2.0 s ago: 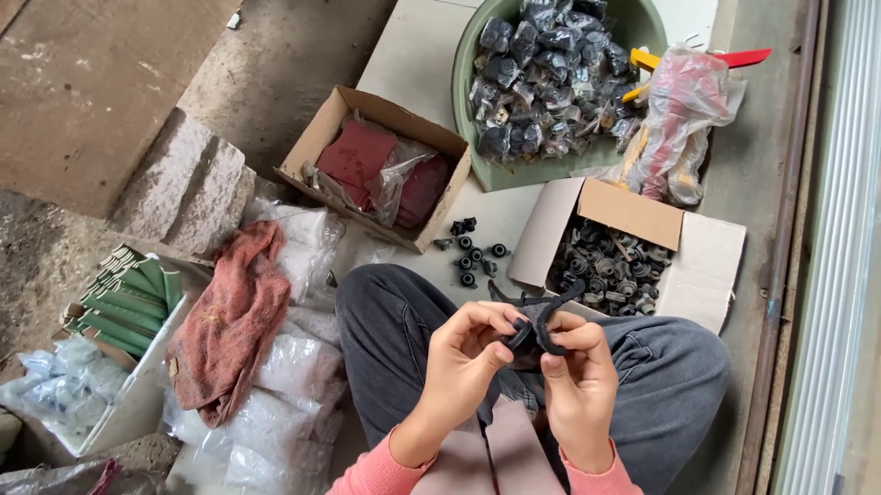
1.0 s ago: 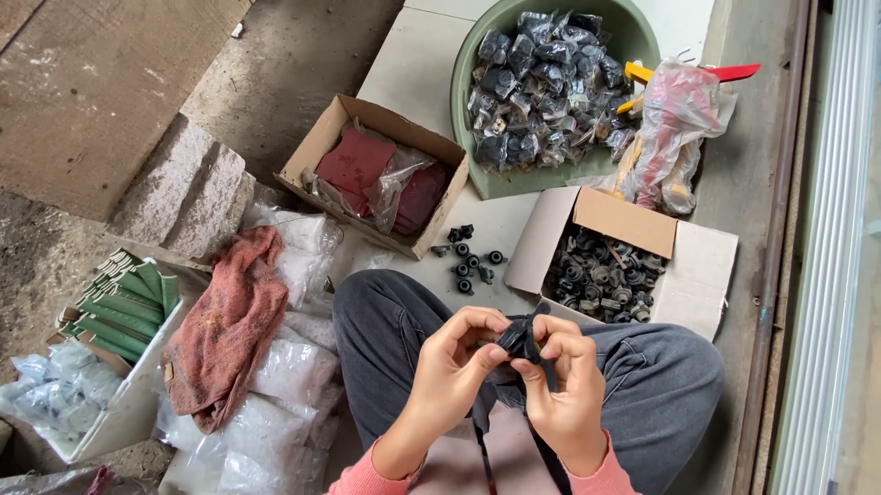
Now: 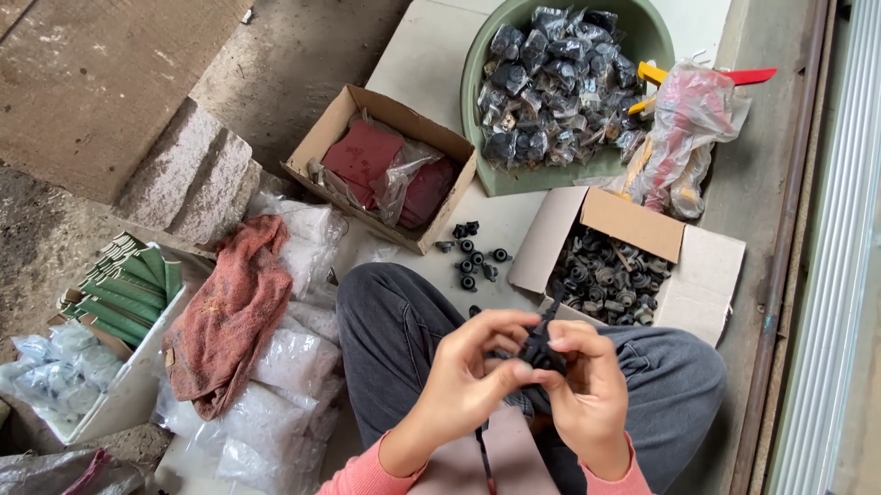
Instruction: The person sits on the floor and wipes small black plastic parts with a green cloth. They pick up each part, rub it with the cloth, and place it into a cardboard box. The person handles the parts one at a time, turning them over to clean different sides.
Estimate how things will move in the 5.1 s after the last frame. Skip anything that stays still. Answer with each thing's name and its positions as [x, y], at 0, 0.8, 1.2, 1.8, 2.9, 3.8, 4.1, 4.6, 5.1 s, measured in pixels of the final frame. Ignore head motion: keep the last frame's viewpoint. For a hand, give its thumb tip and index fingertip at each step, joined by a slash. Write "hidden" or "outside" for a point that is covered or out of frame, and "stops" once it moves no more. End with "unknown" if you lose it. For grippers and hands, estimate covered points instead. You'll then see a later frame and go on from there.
green and dark gray cloth: [540, 357] [539, 357] [535, 352] [540, 363] [532, 367] [562, 346] [560, 355] [560, 344] [556, 334]
small black plastic part: [534, 351] [534, 350] [533, 343] [534, 359] [531, 369] [520, 351] [529, 336] [537, 340] [527, 335]
left hand: [533, 365]/[534, 323] [533, 360]/[539, 330] [537, 348]/[535, 329] [545, 381]/[537, 341] [529, 376]/[534, 351] [512, 364]/[536, 339] [512, 342]/[523, 322] [531, 348]/[531, 343] [518, 351]/[515, 325]
right hand: [547, 373]/[559, 346] [543, 375]/[549, 347] [544, 358]/[546, 337] [548, 376]/[552, 343] [541, 390]/[545, 356] [590, 344]/[592, 335] [585, 369]/[587, 359] [549, 364]/[584, 371] [542, 349]/[565, 353]

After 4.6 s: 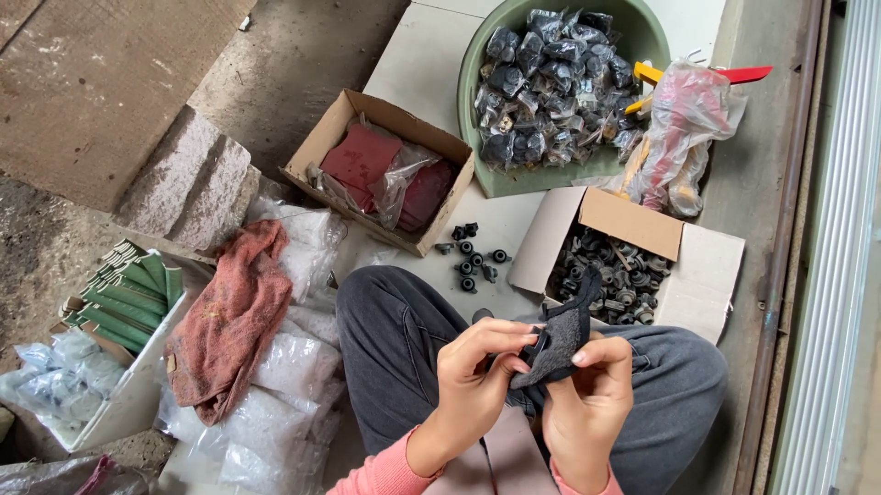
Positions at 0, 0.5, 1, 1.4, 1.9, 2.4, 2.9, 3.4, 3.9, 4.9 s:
green and dark gray cloth: [557, 344] [553, 334] [536, 351] [538, 355] [544, 351] [543, 350] [553, 362] [561, 363] [551, 379] [551, 378]
small black plastic part: [534, 340] [525, 334] [514, 355] [519, 361] [522, 351] [524, 362] [523, 357] [531, 365] [523, 367] [517, 367]
left hand: [529, 347]/[528, 343] [515, 350]/[513, 325] [502, 351]/[515, 339] [500, 350]/[527, 344] [508, 339]/[518, 330] [517, 354]/[532, 360] [515, 361]/[524, 338] [519, 371]/[514, 356] [513, 362]/[508, 358] [501, 369]/[507, 349]
right hand: [547, 363]/[582, 370] [541, 349]/[563, 352] [541, 364]/[551, 357] [552, 370]/[550, 363] [537, 378]/[555, 364] [542, 378]/[557, 368] [559, 377]/[563, 401] [542, 382]/[571, 401] [563, 397]/[573, 391] [569, 392]/[581, 402]

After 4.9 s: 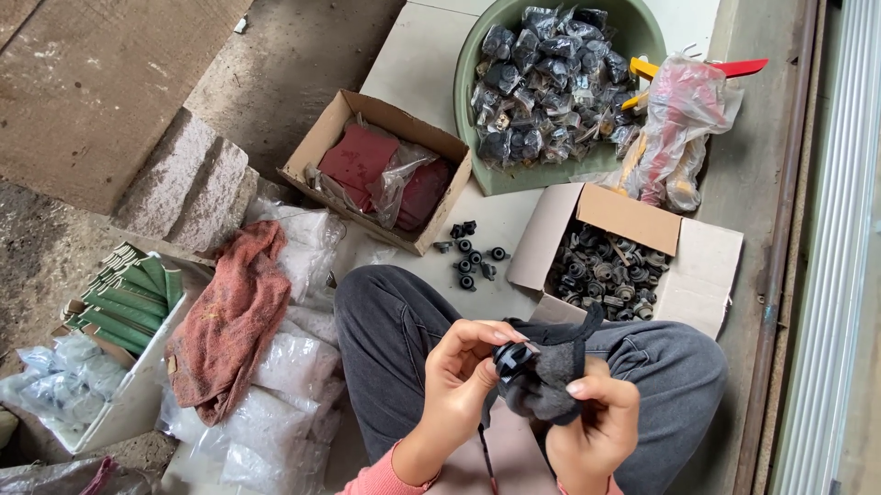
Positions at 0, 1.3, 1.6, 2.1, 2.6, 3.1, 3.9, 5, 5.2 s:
green and dark gray cloth: [548, 371] [562, 362] [543, 366] [539, 353] [542, 343] [524, 349] [507, 322] [527, 267] [527, 267]
small black plastic part: [512, 360] [500, 345] [505, 337] [513, 342] [534, 347] [553, 348] [491, 301] [477, 241] [477, 241]
left hand: [496, 362]/[502, 343] [481, 344]/[494, 331] [485, 337]/[497, 322] [514, 353]/[498, 341] [536, 356]/[523, 337] [544, 376]/[537, 330] [483, 303]/[481, 291] [497, 249]/[501, 242] [548, 261]/[552, 258]
right hand: [566, 386]/[577, 395] [591, 341]/[584, 332] [551, 371]/[569, 355] [536, 371]/[572, 369] [555, 352]/[557, 338] [576, 340]/[578, 332] [524, 330]/[513, 317] [521, 255]/[517, 249] [582, 275]/[579, 268]

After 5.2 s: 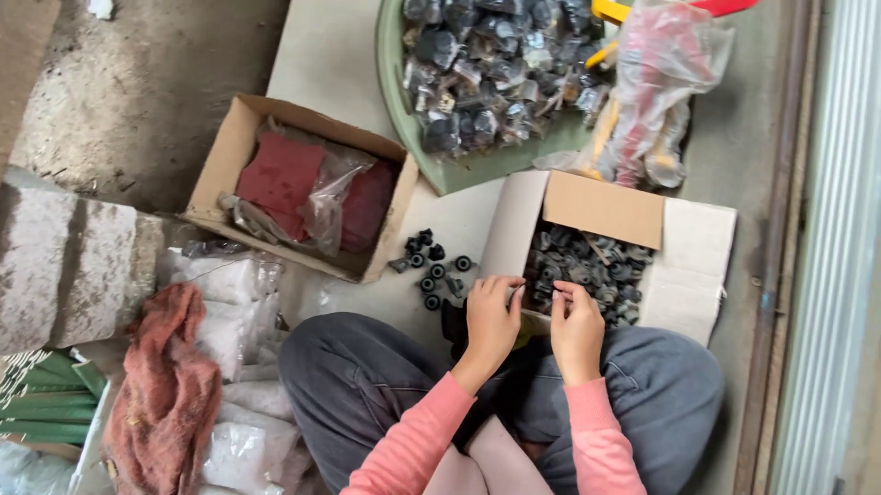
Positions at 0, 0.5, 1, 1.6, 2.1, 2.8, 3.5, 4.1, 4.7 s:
green and dark gray cloth: [512, 355] [512, 355] [500, 344] [491, 486] outside outside outside outside outside
small black plastic part: hidden hidden [485, 319] [451, 430] [465, 465] [461, 448] [464, 472] [460, 456] [468, 457]
left hand: [519, 289]/[523, 283] [548, 276]/[544, 270] [474, 324]/[477, 312] [437, 448]/[429, 421] [444, 472]/[455, 435] [462, 452]/[455, 446] [471, 465]/[475, 476] [467, 449]/[462, 446] [461, 446]/[463, 450]
right hand: [560, 295]/[556, 285] [572, 291]/[570, 285] [508, 342]/[525, 354] [532, 409]/[541, 412] [538, 435]/[550, 403] [496, 451]/[508, 435] [507, 438]/[512, 430] [489, 479]/[484, 453] [497, 462]/[515, 442]

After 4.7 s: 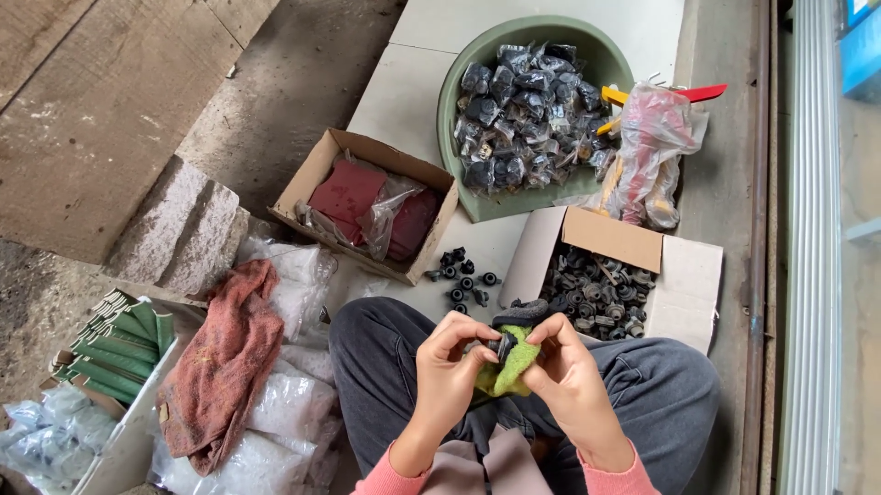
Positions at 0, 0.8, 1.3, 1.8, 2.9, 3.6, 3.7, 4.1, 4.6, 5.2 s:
green and dark gray cloth: [513, 357] [515, 358] [547, 355] [536, 357] [518, 363] [521, 379] [521, 380] [517, 377] [535, 320] [534, 331]
right hand: [521, 362]/[536, 348] [527, 363]/[542, 350] [579, 337]/[592, 330] [559, 352]/[565, 333] [525, 371]/[515, 369] [525, 353]/[536, 344] [526, 348]/[541, 343] [519, 356]/[533, 350] [568, 325]/[579, 344] [543, 336]/[532, 335]

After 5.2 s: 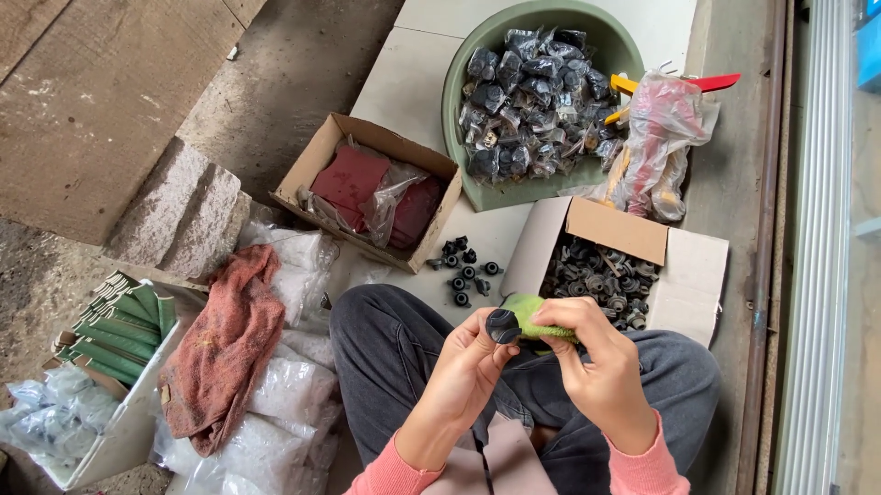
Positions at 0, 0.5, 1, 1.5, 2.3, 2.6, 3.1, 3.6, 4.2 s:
green and dark gray cloth: [540, 322] [523, 342] [541, 329] [533, 336] [538, 330] [532, 321] [527, 321] [528, 317] [538, 326]
right hand: [549, 328]/[537, 326] [524, 347]/[511, 329] [537, 339]/[553, 325] [539, 344]/[535, 330] [539, 340]/[543, 330] [534, 340]/[538, 336] [543, 330]/[536, 336] [543, 331]/[537, 332] [547, 328]/[553, 328]

